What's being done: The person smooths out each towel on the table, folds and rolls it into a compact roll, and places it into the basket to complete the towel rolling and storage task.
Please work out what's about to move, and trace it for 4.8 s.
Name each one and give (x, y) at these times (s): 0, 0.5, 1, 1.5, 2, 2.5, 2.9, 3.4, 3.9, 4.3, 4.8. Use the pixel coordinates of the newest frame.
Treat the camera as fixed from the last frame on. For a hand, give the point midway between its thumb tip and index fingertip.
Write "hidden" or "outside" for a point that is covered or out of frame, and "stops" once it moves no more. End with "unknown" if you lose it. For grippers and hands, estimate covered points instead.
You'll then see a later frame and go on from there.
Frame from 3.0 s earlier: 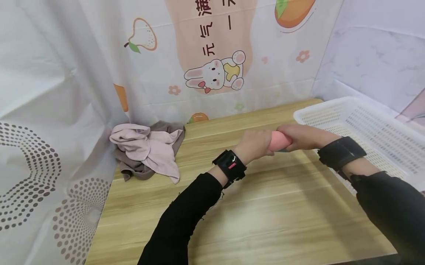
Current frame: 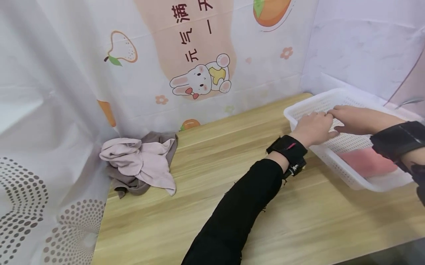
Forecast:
pale pink towel: (141, 160) (141, 160) (141, 160) (141, 160) (141, 160) (141, 160) (136, 157) (141, 158) (146, 155) (149, 160) (161, 159)
left hand: (339, 130) (280, 139) (247, 153) (227, 157) (201, 163) (182, 165) (178, 168) (165, 168) (146, 162) (131, 166) (116, 161)
right hand: (336, 126) (297, 141) unknown

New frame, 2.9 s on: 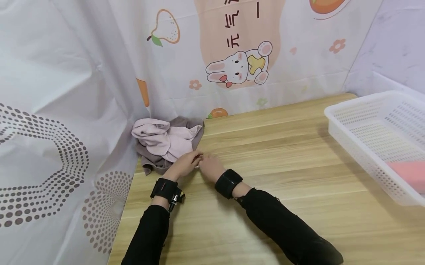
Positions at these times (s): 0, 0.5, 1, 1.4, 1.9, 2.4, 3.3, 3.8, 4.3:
pale pink towel: (167, 141) (172, 143) (176, 141) (179, 145) (191, 146) (201, 137) (228, 131) (241, 163) (244, 197)
left hand: (206, 157) (193, 156) (175, 147) (161, 149) (148, 143) (128, 131) (88, 134) (58, 163) (127, 164)
right hand: (206, 165) (221, 164) (230, 159) (241, 154) (260, 143) (283, 117) (377, 82) unknown

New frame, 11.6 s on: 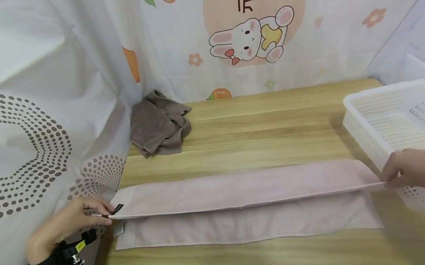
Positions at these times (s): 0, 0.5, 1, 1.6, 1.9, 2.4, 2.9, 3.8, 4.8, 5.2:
pale pink towel: (246, 200) (246, 203) (246, 207) (248, 206) (247, 203) (238, 187) (241, 182) (245, 180) (258, 176) (270, 174)
left hand: (110, 223) (114, 237) (124, 212) (151, 193) (149, 194) (148, 193) (201, 180) (233, 190) (250, 186) (261, 184)

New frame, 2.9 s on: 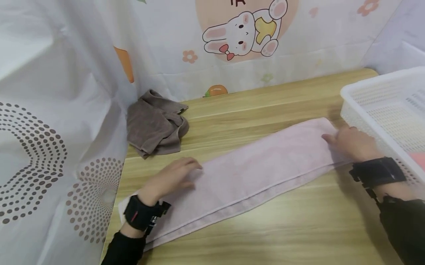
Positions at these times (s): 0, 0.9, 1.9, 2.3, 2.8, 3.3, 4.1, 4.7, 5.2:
pale pink towel: (240, 179) (244, 176) (257, 172) (269, 170) (276, 172) (284, 174) (275, 169) (259, 171) (247, 173)
left hand: (200, 178) (232, 187) (250, 182) (260, 179) (279, 174) (293, 170) (238, 168) (200, 181) (200, 181)
right hand: (340, 135) (334, 128) (334, 107) (332, 107) (321, 108) (313, 108) (304, 111) (274, 118) (238, 132)

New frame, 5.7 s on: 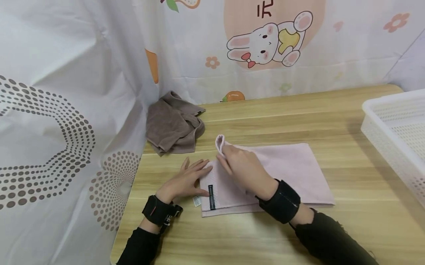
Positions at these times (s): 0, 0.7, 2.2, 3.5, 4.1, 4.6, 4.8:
pale pink towel: (269, 175) (269, 179) (265, 181) (257, 186) (258, 188) (262, 189) (262, 191)
left hand: (214, 182) (215, 183) (233, 183) (243, 211) (255, 220) (261, 223) (261, 213)
right hand: (225, 158) (213, 176) (256, 184) (261, 179) (261, 178) (260, 176) (262, 169)

